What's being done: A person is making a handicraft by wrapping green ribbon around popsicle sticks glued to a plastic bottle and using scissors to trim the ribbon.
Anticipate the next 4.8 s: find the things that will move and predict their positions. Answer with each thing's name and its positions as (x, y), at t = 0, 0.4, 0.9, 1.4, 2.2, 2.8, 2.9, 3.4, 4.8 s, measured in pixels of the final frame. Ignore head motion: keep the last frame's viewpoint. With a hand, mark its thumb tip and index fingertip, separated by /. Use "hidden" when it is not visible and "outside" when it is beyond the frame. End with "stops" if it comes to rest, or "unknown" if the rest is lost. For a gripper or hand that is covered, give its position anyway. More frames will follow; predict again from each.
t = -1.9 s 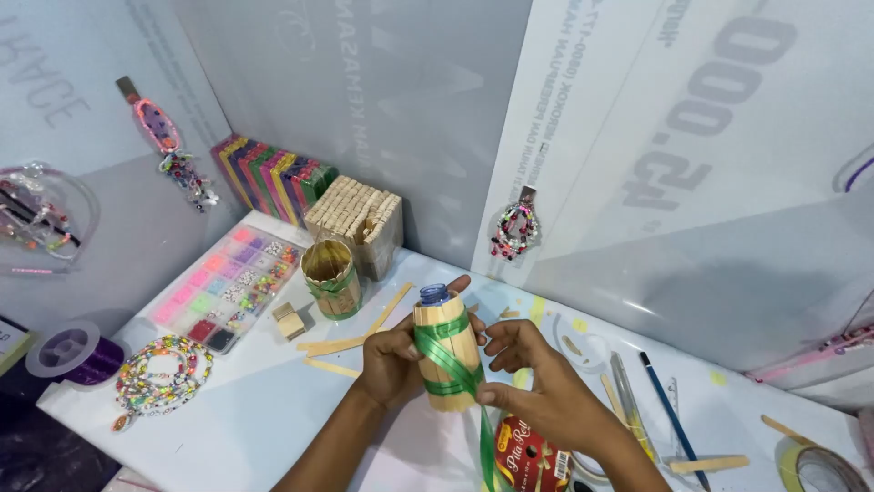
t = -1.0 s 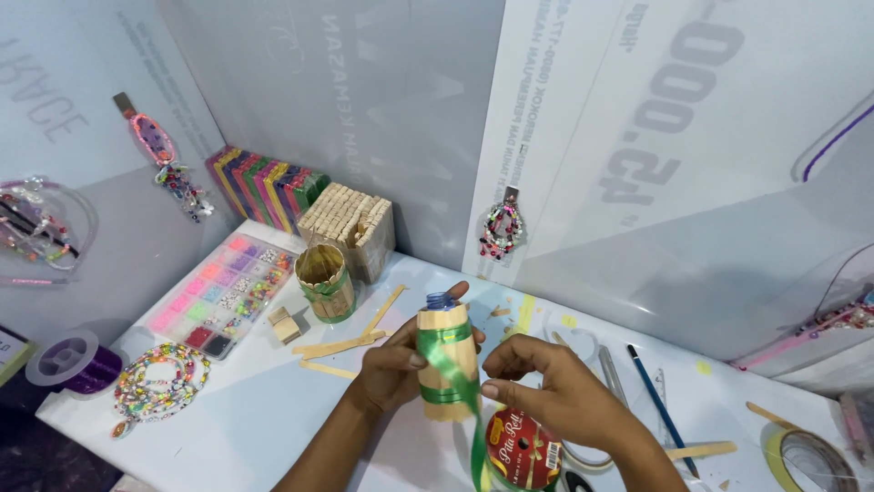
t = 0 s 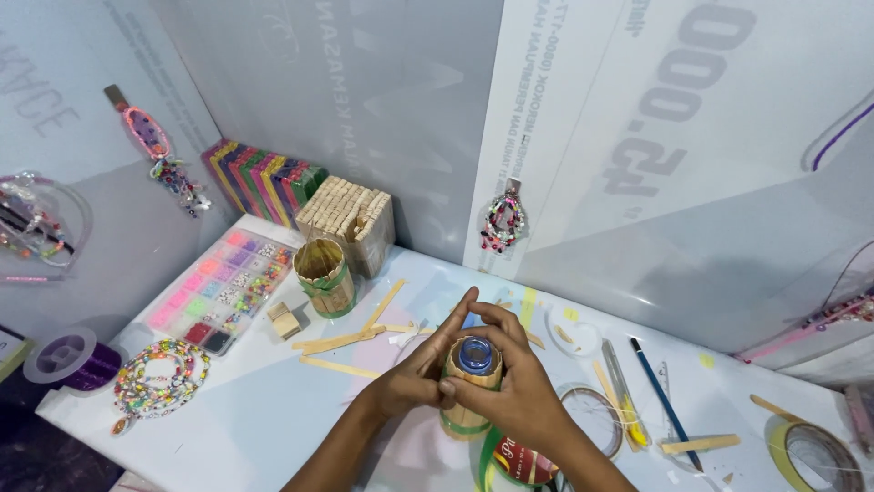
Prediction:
plastic bottle covered in popsicle sticks: (470, 385) (477, 379) (482, 388) (477, 369) (477, 369) (481, 369) (481, 368) (471, 359) (467, 366)
green ribbon: (488, 451) (487, 453) (483, 452) (484, 440) (480, 436) (483, 436) (482, 440) (503, 371) (485, 418)
left hand: (450, 395)/(476, 291) (495, 418)/(478, 293) (497, 420)/(490, 307) (504, 393)/(475, 294) (497, 377)/(464, 297) (506, 385)/(459, 296) (507, 385)/(461, 294) (506, 386)/(468, 289) (500, 375)/(491, 360)
right hand: (445, 380)/(451, 343) (450, 397)/(450, 350) (450, 403)/(454, 376) (451, 408)/(469, 304) (446, 394)/(453, 346) (447, 399)/(453, 342) (456, 416)/(462, 314) (487, 379)/(467, 321) (493, 369)/(491, 362)

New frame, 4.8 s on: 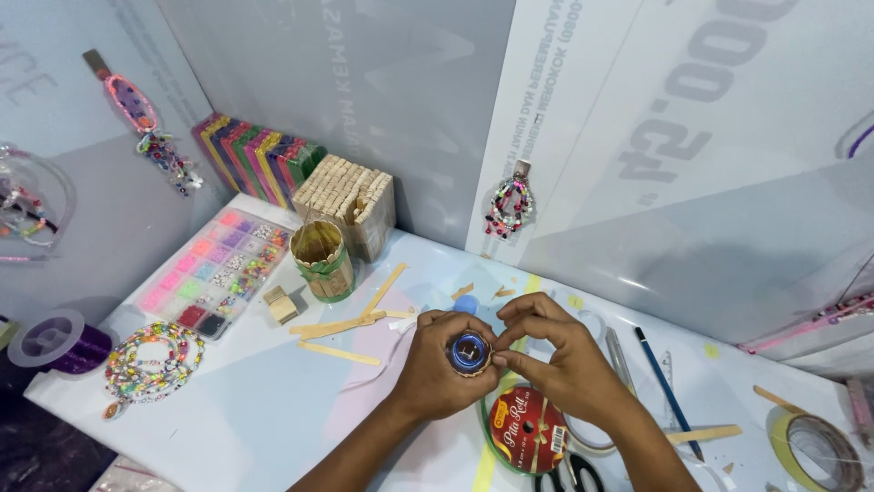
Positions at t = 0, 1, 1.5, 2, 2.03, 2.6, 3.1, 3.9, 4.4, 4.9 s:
plastic bottle covered in popsicle sticks: (468, 354) (467, 353) (464, 350) (450, 362) (450, 362) (461, 360) (460, 367) (464, 365) (471, 352) (465, 378)
green ribbon: (486, 407) (502, 369) (499, 367) (485, 349) (485, 349) (489, 353) (485, 358) (490, 357) (509, 359) (507, 376)
left hand: (502, 364)/(493, 348) (501, 361)/(487, 351) (497, 354)/(484, 346) (458, 318)/(453, 320) (458, 318)/(453, 320) (469, 343)/(470, 281) (471, 345)/(478, 296) (478, 339)/(483, 303) (477, 402)/(462, 263) (491, 431)/(515, 362)
right hand: (495, 358)/(493, 351) (520, 354)/(514, 335) (515, 356)/(508, 341) (499, 378)/(495, 340) (493, 382)/(491, 337) (459, 408)/(466, 344) (460, 414)/(457, 360) (454, 410)/(451, 358) (460, 406)/(450, 347) (474, 434)/(447, 379)

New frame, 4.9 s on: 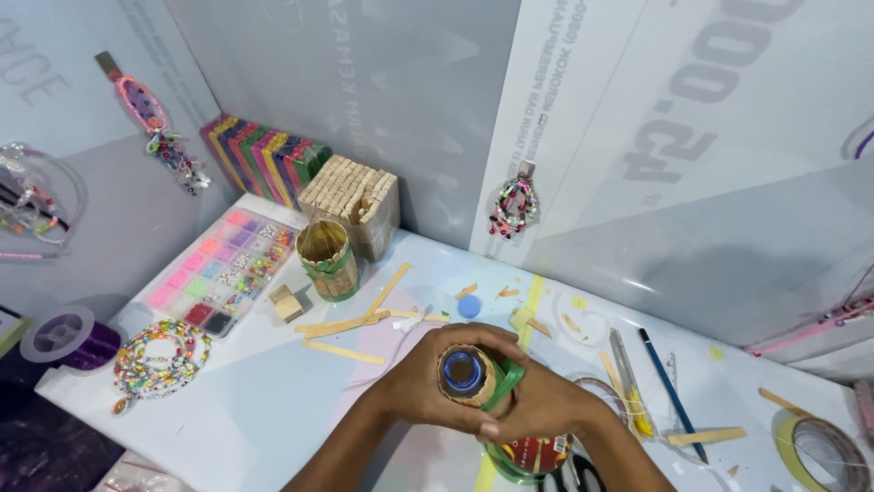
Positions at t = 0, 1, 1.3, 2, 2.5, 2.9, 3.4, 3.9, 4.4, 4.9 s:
plastic bottle covered in popsicle sticks: (468, 376) (470, 383) (473, 383) (456, 362) (451, 355) (449, 362) (457, 368) (461, 339) (459, 356) (460, 362)
green ribbon: (509, 374) (508, 390) (507, 387) (484, 354) (477, 334) (483, 339) (484, 334) (480, 316) (487, 332) (514, 338)
left hand: (493, 428)/(518, 360) (503, 412)/(495, 399) (507, 407)/(497, 395) (483, 364)/(476, 352) (471, 350)/(469, 337) (461, 352)/(466, 338) (469, 329)/(470, 326) (484, 336)/(474, 309) (480, 346)/(485, 290) (488, 366)/(488, 294)
right hand: (477, 432)/(450, 377) (477, 432)/(464, 398) (504, 409)/(469, 327) (585, 339)/(571, 312) (596, 474)/(589, 445) (594, 457)/(602, 446) (500, 381)/(507, 361) (465, 358)/(472, 335) (503, 329)/(483, 305) (509, 330)/(506, 342)

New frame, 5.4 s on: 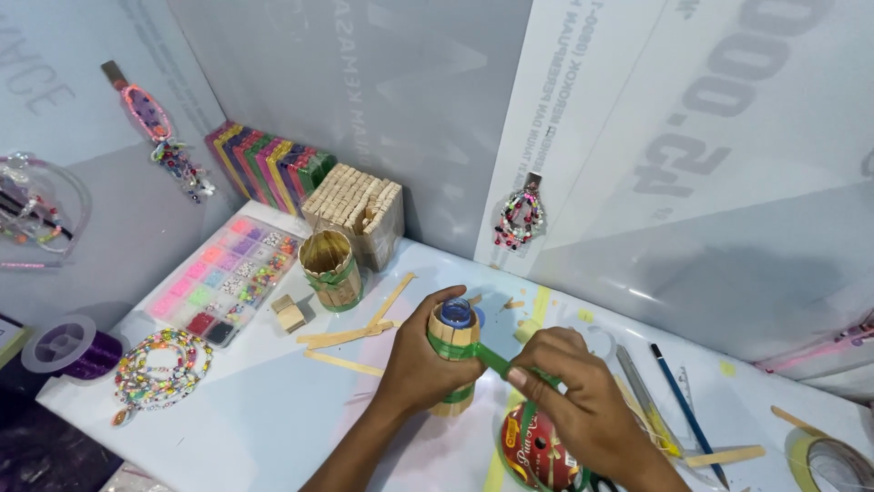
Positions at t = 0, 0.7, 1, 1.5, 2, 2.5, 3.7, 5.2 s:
plastic bottle covered in popsicle sticks: (452, 355) (468, 347) (482, 351) (503, 381) (496, 373) (476, 347) (472, 385) (514, 367)
green ribbon: (503, 366) (489, 393) (546, 351) (563, 319) (556, 307) (505, 384) (519, 363) (585, 366)
left hand: (483, 363)/(469, 292) (481, 365)/(460, 279) (485, 381)/(475, 283) (522, 408)/(511, 303) (507, 403)/(497, 297) (478, 377)/(469, 281) (496, 400)/(514, 351) (523, 379)/(511, 306)
right hand: (509, 375)/(512, 386) (509, 414)/(507, 426) (560, 349)/(550, 386) (589, 310)/(572, 313) (590, 298)/(575, 296) (575, 343)/(558, 339) (522, 363)/(507, 370) (592, 326)/(568, 334)

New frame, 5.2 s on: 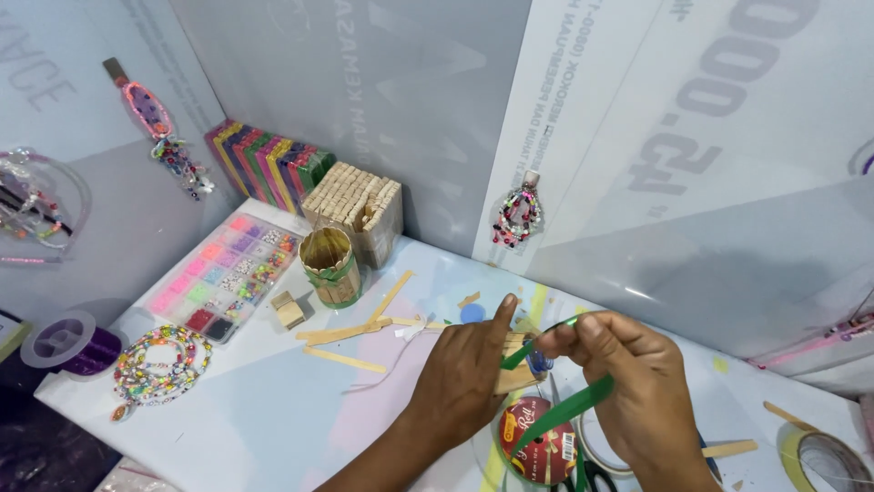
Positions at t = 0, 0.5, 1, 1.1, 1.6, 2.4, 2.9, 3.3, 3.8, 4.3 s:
plastic bottle covered in popsicle sticks: (511, 364) (512, 374) (477, 359) (485, 364) (506, 401) (504, 388) (505, 400) (534, 359) (517, 374) (478, 329)
green ribbon: (580, 358) (678, 273) (648, 377) stops
left hand: (519, 376)/(508, 303) (493, 390)/(514, 315) (508, 386)/(451, 274) (520, 397)/(469, 283) (535, 439)/(546, 344) (526, 419)/(537, 327) (536, 411)/(541, 326) (493, 368)/(501, 297) (485, 362)/(517, 340) (454, 323)/(463, 294)
right hand: (587, 322)/(564, 331) (695, 273)/(672, 291) (593, 327)/(604, 307) (560, 326)/(551, 303) (500, 355)/(493, 364) (504, 333)/(502, 348) (509, 337)/(505, 357) (552, 292)/(544, 311) (520, 313)/(514, 327) (534, 337)/(520, 296)

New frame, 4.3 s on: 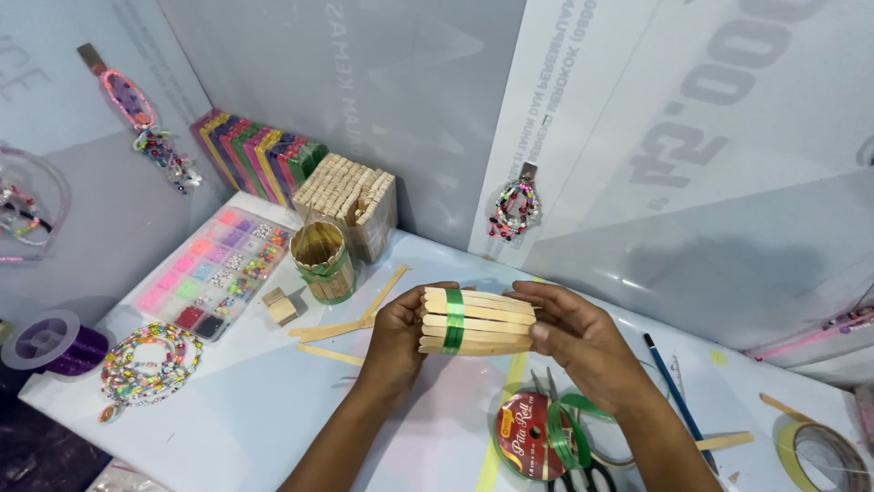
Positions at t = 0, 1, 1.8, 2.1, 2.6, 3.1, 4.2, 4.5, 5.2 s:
plastic bottle covered in popsicle sticks: (475, 323) (457, 318) (462, 322) (450, 307) (439, 310) (443, 307) (457, 343) (457, 344) (424, 318)
left hand: (450, 317)/(459, 287) (459, 311)/(451, 281) (452, 301)/(453, 271) (449, 305)/(429, 271) (437, 290)/(409, 266) (437, 296)/(413, 259) (467, 355)/(459, 268) (467, 353)/(461, 270) (394, 265)/(437, 291)
right hand: (532, 331)/(518, 289) (469, 369)/(473, 307) (474, 370)/(466, 324) (475, 352)/(477, 320) (464, 355)/(481, 316) (470, 352)/(486, 318) (448, 401)/(453, 373) (449, 397)/(457, 378) (455, 367)/(471, 351)

